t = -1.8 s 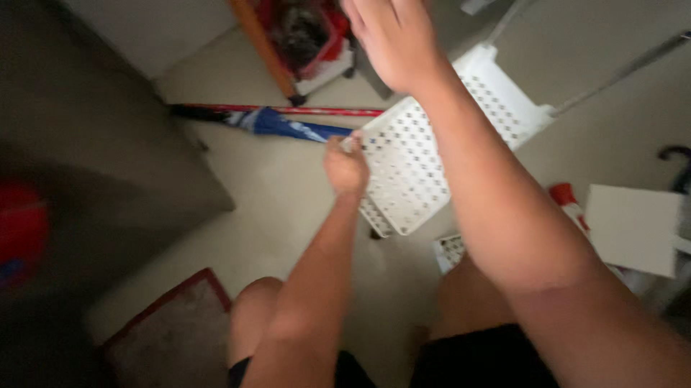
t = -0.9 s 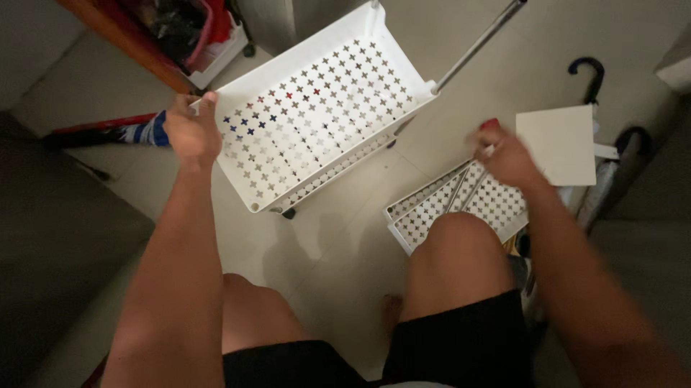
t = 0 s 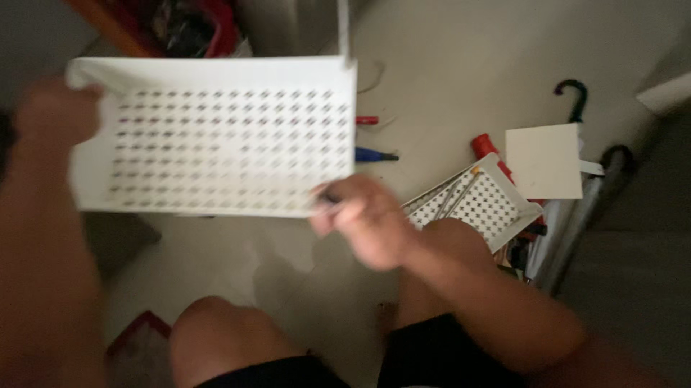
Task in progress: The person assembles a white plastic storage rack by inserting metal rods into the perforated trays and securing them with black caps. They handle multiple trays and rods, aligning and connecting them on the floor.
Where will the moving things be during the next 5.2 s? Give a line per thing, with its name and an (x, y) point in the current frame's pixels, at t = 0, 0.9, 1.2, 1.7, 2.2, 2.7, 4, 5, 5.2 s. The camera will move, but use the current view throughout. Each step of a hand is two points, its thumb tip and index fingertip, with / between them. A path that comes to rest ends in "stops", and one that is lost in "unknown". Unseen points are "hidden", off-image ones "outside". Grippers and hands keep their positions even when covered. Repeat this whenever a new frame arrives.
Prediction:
white plastic storage rack: (216, 138) (195, 151) (200, 161) (186, 164) (177, 162) (225, 160) (225, 163) (232, 172) (258, 165)
metal rod: (343, 30) (318, 81) (317, 139) (325, 130) (425, 91) hidden hidden hidden hidden
left hand: (143, 131)/(127, 138) (286, 148)/(264, 113) (319, 198)/(309, 139) (319, 188)/(308, 144) (302, 130)/(276, 104) (326, 162)/(323, 120) (364, 160)/(356, 128) (356, 173)/(347, 140) (293, 209)/(270, 178)
right hand: (358, 212)/(330, 226) (288, 227)/(283, 219) (328, 153)/(319, 129) (332, 132)/(320, 157) (443, 126)/(450, 129) (460, 234)/(469, 230) (416, 82)/(389, 123) (351, 146)/(336, 144) (375, 133)/(358, 140)

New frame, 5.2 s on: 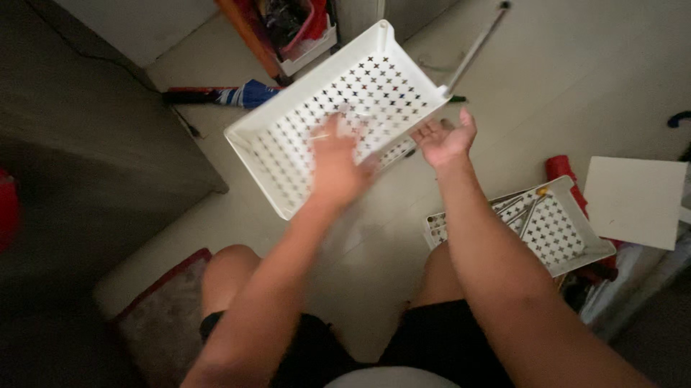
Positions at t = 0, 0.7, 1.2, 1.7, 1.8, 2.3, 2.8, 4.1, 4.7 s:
white plastic storage rack: (337, 121) (324, 146) (338, 161) (342, 169) (341, 174) (314, 174) (357, 154) (310, 119) (327, 145)
left hand: (367, 168)/(352, 133) (273, 185)/(262, 180) (301, 191)/(303, 193) (298, 186)/(303, 187) (302, 178)/(306, 178) (301, 211)/(306, 210) (300, 191)/(308, 187) (260, 184)/(267, 175) (244, 159)/(258, 154)
right hand: (455, 115)/(433, 120) (232, 186)/(226, 166) (261, 203)/(272, 194) (263, 190)/(274, 182) (250, 186)/(261, 174) (284, 234)/(289, 226) (278, 221)/(280, 211) (398, 147)/(411, 146) (389, 206)/(389, 195)

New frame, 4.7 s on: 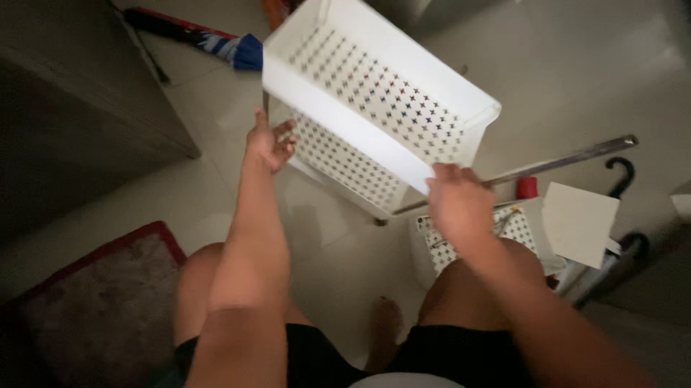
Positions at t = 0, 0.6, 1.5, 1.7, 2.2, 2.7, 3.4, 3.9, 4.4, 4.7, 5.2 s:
white plastic storage rack: (373, 113) (322, 116) (415, 149) (405, 160) (401, 169) (400, 166) (369, 140) (290, 131) (290, 110) (283, 120) (300, 126)
left hand: (269, 110)/(281, 110) (247, 108)/(213, 91) (339, 147)/(337, 127) (342, 147)/(339, 148) (349, 154)/(345, 156) (349, 143)/(347, 141) (286, 101)/(293, 106) (303, 92)/(312, 122) (370, 39)/(371, 69) (355, 131)/(352, 153) (354, 161)/(349, 179)
right hand: (435, 179)/(435, 169) (415, 246)/(403, 231) (351, 154)/(349, 149) (349, 103)/(346, 98) (320, 153)/(326, 152) (328, 142)/(334, 141) (321, 143)/(321, 129) (364, 195)/(356, 160) (359, 201)/(366, 166) (377, 186)/(377, 185) (360, 160)/(369, 162)

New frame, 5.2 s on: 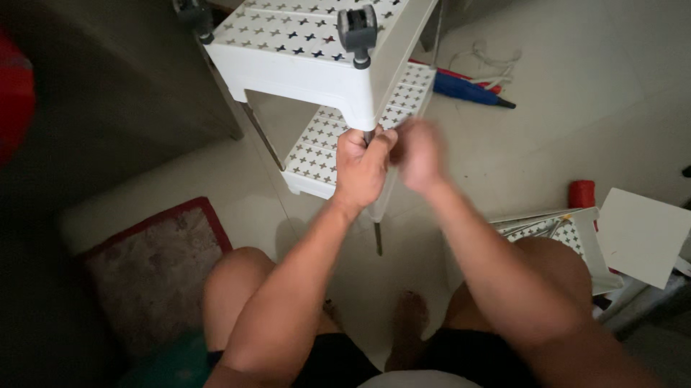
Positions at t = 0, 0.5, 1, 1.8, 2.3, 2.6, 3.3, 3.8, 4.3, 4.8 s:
white plastic storage rack: (329, 97) (348, 81) (367, 75) (329, 90) (352, 100) (350, 92) (388, 70) (381, 67) (410, 76) (376, 91)
left hand: (389, 136)/(384, 156) (394, 144)/(390, 155) (401, 139)/(402, 143) (408, 84)/(402, 92) (269, 62)/(266, 53) (250, 47)/(276, 88) (339, 88)/(346, 125) (347, 73)/(354, 106) (361, 84)/(373, 102) (353, 38)/(358, 89)
right hand: (396, 137)/(406, 140) (375, 98)/(368, 87) (361, 111)/(364, 106) (400, 168)/(391, 157) (410, 124)/(412, 127) (421, 113)/(412, 113) (379, 11)/(368, 23) (360, 59)/(358, 73) (352, 88)/(358, 89) (421, 180)/(434, 147)

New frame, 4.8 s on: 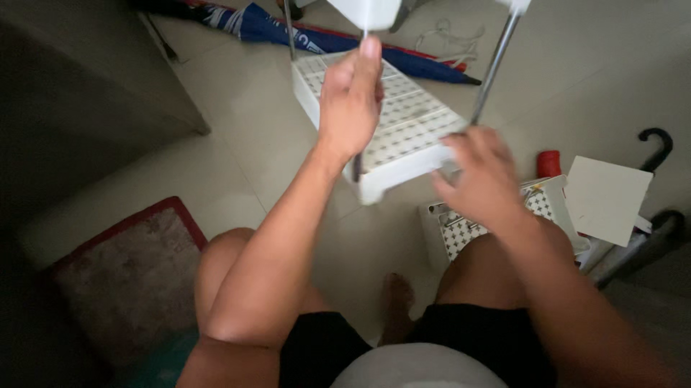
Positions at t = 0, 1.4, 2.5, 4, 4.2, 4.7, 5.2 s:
white plastic storage rack: (389, 92) (400, 85) (335, 121) (446, 94) (454, 84) (434, 94) (437, 73)
left hand: (368, 43)/(373, 91) (415, 201)/(420, 167) (438, 180)/(442, 165) (480, 87)/(481, 63) (494, 70)/(464, 54) (471, 89)/(455, 75) (489, 117)/(476, 100)
right hand: (436, 175)/(447, 141) (433, 100)/(435, 89) (387, 166)/(379, 148) (494, 65)/(519, 45) (516, 39)/(500, 36) (498, 38)/(479, 47) (512, 26)/(500, 40)

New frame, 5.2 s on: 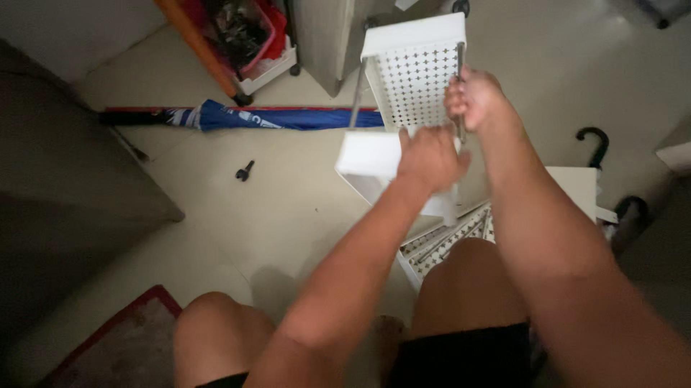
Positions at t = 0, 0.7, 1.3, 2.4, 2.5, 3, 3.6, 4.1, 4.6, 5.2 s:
white plastic storage rack: (408, 119) (428, 137) (417, 141) (427, 151) (425, 146) (437, 155) (412, 162) (384, 128) (461, 101) (431, 105)
left hand: (462, 153)/(448, 138) (387, 147)/(391, 159) (375, 117)/(367, 125) (385, 177)/(371, 175) (385, 172)/(374, 173) (406, 179)/(397, 179) (343, 187)/(350, 186) (364, 197)/(339, 168) (386, 193)/(397, 179) (427, 174)/(421, 161)
right hand: (466, 69)/(458, 83) (394, 179)/(408, 153) (385, 218)/(385, 168) (381, 100)/(372, 99) (381, 109)/(377, 107) (433, 47)/(422, 55) (430, 61)/(427, 72) (472, 176)/(468, 183) (521, 73)/(486, 69) (454, 107)/(446, 111)

